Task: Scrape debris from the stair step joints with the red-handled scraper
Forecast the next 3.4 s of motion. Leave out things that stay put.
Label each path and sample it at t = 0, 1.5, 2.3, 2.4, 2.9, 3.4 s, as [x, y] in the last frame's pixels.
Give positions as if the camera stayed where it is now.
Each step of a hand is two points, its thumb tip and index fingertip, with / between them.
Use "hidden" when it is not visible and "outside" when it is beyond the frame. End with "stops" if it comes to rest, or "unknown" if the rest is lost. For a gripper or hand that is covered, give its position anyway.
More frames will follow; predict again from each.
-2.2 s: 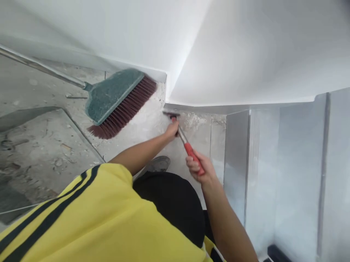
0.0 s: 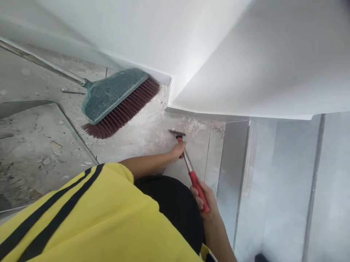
red-handled metal scraper: [190, 169] [186, 166] [192, 163] [194, 156] [195, 145] [201, 142]
left hand: [187, 141]/[185, 147] [188, 135]/[186, 140] [189, 131]/[188, 136] [188, 132]/[187, 138] [189, 123]/[189, 128] [192, 123]/[192, 128]
right hand: [198, 177]/[197, 192] [188, 167]/[184, 166] [198, 159]/[193, 156] [198, 159]/[194, 156] [197, 150]/[192, 149] [205, 149]/[200, 152]

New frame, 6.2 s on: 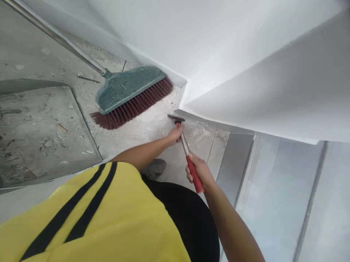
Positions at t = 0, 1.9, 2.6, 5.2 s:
red-handled metal scraper: [187, 151] [184, 154] [183, 167] [194, 184]
right hand: [190, 156]/[185, 157] [186, 159]/[183, 156] [182, 162]/[178, 161] [200, 178]/[196, 189]

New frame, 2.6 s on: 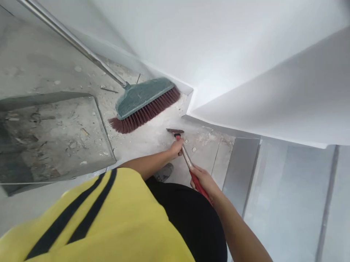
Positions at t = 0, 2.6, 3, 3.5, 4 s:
red-handled metal scraper: [190, 164] [201, 182] [204, 184] [206, 184] [215, 171]
left hand: [184, 131]/[183, 137] [204, 151]/[200, 153] [204, 153]/[201, 156] [208, 152]/[203, 156] [214, 150]/[211, 154]
right hand: [190, 159]/[185, 159] [207, 176]/[203, 186] [209, 182]/[207, 193] [213, 180]/[211, 192] [218, 176]/[218, 190]

